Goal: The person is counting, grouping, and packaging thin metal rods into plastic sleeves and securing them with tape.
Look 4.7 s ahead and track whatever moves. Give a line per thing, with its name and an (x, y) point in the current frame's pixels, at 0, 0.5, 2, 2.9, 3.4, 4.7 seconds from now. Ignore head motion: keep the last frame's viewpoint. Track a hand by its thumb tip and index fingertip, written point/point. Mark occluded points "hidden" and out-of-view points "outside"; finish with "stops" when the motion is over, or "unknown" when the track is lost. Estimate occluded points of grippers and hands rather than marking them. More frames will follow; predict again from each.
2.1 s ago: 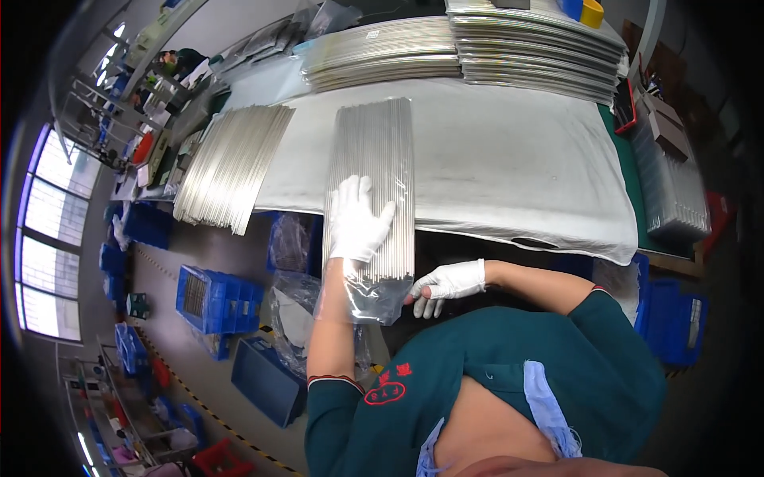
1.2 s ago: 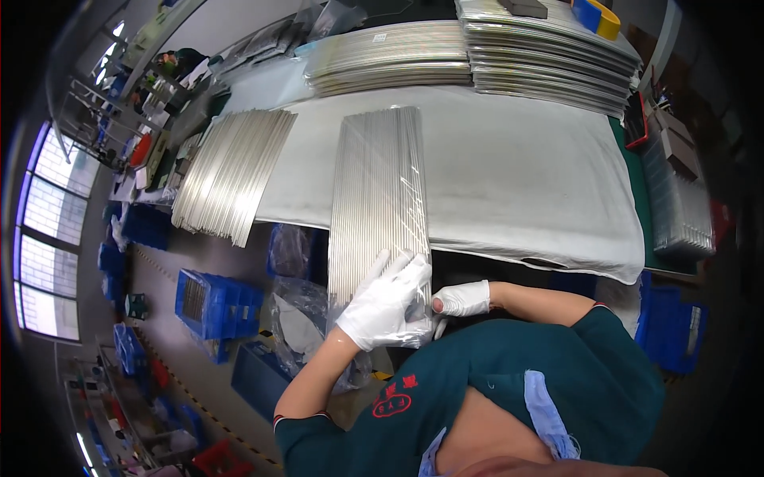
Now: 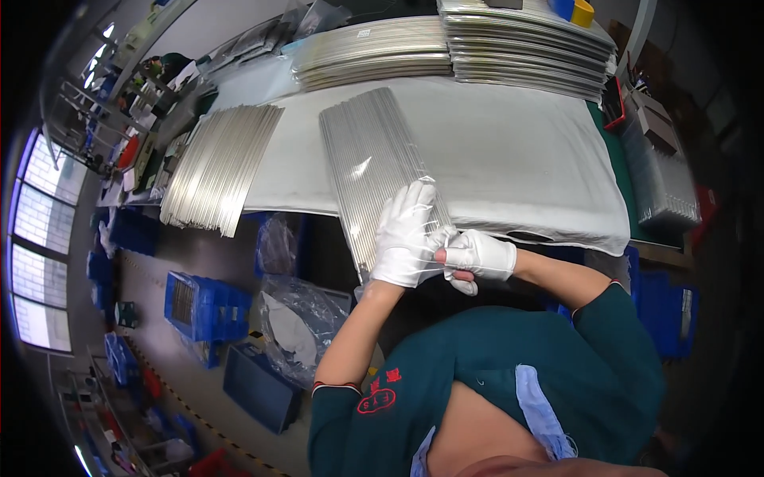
clear plastic sleeve of metal rods: (377, 176) (401, 195) (398, 181) stops
blue and yellow tape dispenser: (573, 10) (573, 10) (573, 10) (573, 10) outside (495, 287)
left hand: (451, 232)/(434, 193) (454, 319)/(459, 297) (391, 269)/(407, 273) (382, 310)/(397, 313) (381, 310)/(392, 326) (452, 251)/(456, 244)
right hand: (436, 254)/(468, 278) (499, 274)/(478, 297) (463, 246)/(447, 264) (539, 38)/(535, 10) (574, 8)/(585, 5) (545, 303)/(546, 277)

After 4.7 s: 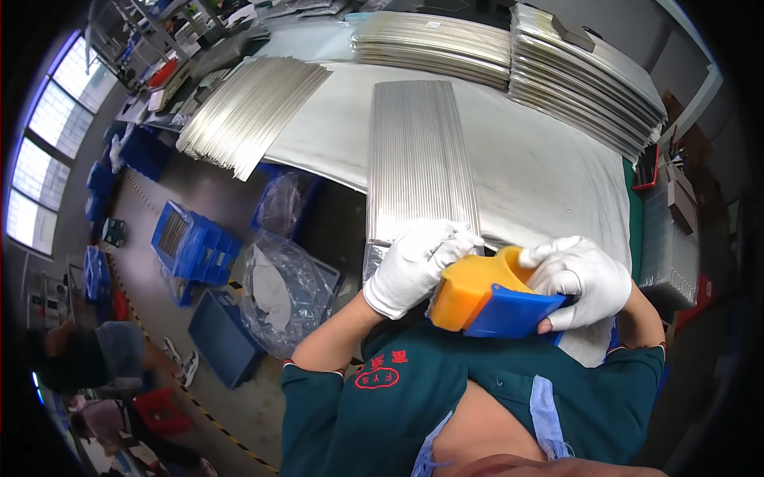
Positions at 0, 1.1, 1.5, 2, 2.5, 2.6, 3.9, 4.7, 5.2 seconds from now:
clear plastic sleeve of metal rods: (420, 165) (420, 165) (420, 165) (420, 165) (420, 165) (420, 165) (420, 165) (424, 188) (421, 163)
blue and yellow tape dispenser: (495, 298) (559, 177) (584, 161) stops
strip of clear tape: hidden hidden (359, 234) (444, 270) (440, 256) (420, 247) (426, 303) (430, 298) (424, 232)
left hand: (466, 250)/(469, 245) (377, 241)/(368, 243) (319, 251)/(333, 253) (413, 300)/(425, 302) (318, 262)/(335, 184) (375, 271)/(372, 203) (306, 283)/(315, 277) (377, 293)/(390, 273) (367, 240)/(350, 240)
right hand: (539, 327)/(547, 302) (564, 187)/(575, 190) (578, 184)/(594, 171) (469, 280)/(423, 301) (425, 243)/(429, 246) (417, 244)/(424, 244) (523, 282)/(523, 289) (498, 294)/(484, 273) (502, 226)/(501, 217)

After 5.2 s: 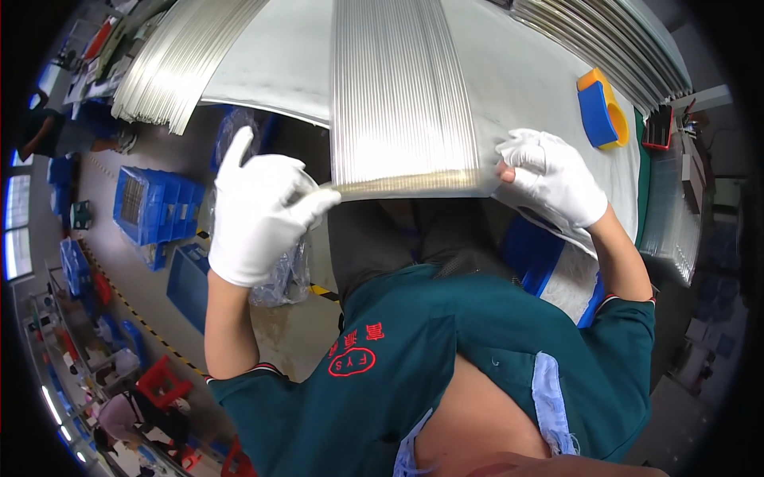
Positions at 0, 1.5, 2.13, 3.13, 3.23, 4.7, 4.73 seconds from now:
clear plastic sleeve of metal rods: (400, 89) (392, 86) (365, 109) (352, 112) (349, 117) (357, 104) (355, 110)
left hand: (331, 198)/(309, 200) (399, 147)/(407, 131) (359, 164)/(372, 159) (276, 191)/(288, 179) (287, 178)/(302, 161) (288, 167)/(298, 156) (283, 168)/(294, 157)
right hand: (506, 178)/(504, 164) (477, 155)/(458, 146) (472, 171)/(444, 170) (368, 163)/(343, 174) (359, 194)/(340, 199) (413, 8)/(428, 9) (418, 12)/(432, 14)

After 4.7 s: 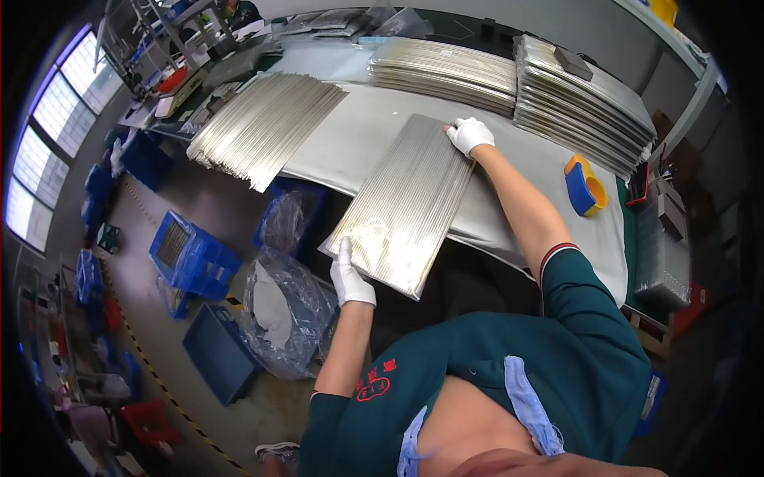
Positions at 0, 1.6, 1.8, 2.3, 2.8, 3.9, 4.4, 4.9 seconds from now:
clear plastic sleeve of metal rods: (402, 200) (411, 113) (429, 48) (445, 56) (452, 50) (447, 56) stops
blue and yellow tape dispenser: (585, 186) (585, 186) (585, 186) (585, 186) (585, 186) (585, 186) (581, 182) (612, 142)
left hand: (343, 239)/(349, 235) (290, 141)/(310, 144) (346, 39)/(358, 47) (377, 49)/(379, 60) (379, 45)/(376, 56) (424, 175)/(427, 154) (369, 299)/(374, 287) (383, 300)/(387, 287)
right hand: (446, 126)/(456, 126) (480, 134)/(459, 134) (494, 92)/(484, 90) (507, 90)/(499, 86) (518, 104)/(500, 100) (486, 161)/(490, 136) (579, 199)/(588, 197) (611, 165)/(617, 164)

